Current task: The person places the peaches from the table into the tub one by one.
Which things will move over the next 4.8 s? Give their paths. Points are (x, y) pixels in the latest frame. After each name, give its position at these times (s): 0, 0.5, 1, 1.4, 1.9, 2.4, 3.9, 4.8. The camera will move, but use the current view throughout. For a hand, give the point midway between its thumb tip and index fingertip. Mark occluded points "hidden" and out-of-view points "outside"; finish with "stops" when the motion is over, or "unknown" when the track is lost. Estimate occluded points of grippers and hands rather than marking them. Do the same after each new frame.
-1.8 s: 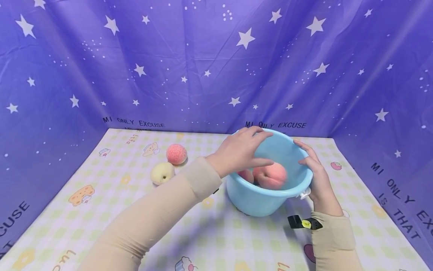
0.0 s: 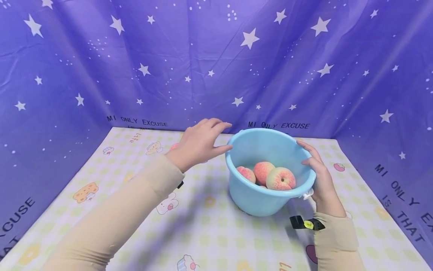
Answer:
left hand: (237, 136) (223, 137) (210, 139) (201, 143) (196, 147) (192, 151) (179, 167) (179, 171)

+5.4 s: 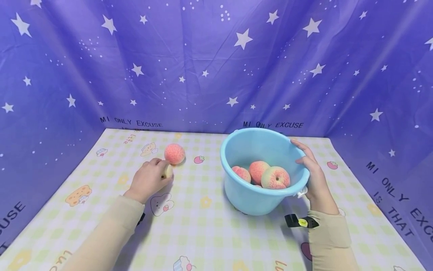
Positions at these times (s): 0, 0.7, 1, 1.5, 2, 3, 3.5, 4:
pale yellow and pink peach: (162, 173) (162, 173) (162, 171) (164, 167) (164, 163) (168, 156) (170, 155) (174, 154)
left hand: (173, 172) (173, 170) (171, 170) (173, 166) (175, 161) (179, 155) (180, 153) (185, 151)

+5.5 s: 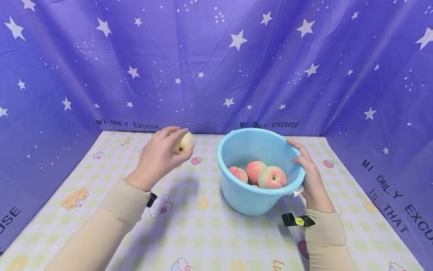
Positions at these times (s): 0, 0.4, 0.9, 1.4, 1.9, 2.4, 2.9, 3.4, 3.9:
pale yellow and pink peach: (183, 143) (191, 138) (202, 134) (218, 127) (230, 126) (240, 130) (249, 136) (257, 142) (249, 163)
left hand: (194, 140) (202, 137) (214, 132) (230, 126) (242, 124) (253, 129) (261, 136) (270, 142) (270, 140)

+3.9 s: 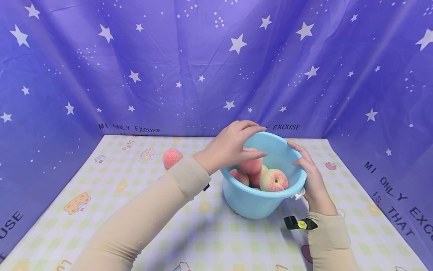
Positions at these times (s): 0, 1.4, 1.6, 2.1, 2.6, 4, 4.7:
left hand: (271, 142) (219, 130) (212, 131) (199, 135) (194, 141) (186, 151) (187, 155)

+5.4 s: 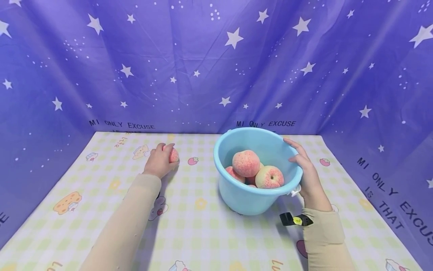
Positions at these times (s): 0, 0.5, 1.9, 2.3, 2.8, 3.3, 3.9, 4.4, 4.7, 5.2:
pink peach: (169, 154) (168, 153) (167, 147) (168, 147) (171, 145) (173, 142) (177, 135) (181, 129) (184, 126) (191, 122)
left hand: (180, 153) (178, 151) (178, 145) (179, 145) (182, 144) (184, 140) (188, 134) (192, 126) (195, 123) (202, 119)

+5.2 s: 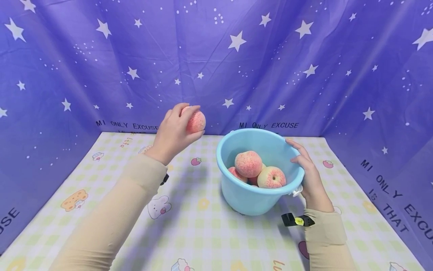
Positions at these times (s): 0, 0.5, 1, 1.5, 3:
pink peach: (194, 121) (205, 120) (214, 121) (225, 125) (255, 146)
left hand: (206, 119) (217, 118) (226, 120) (237, 123) (269, 146)

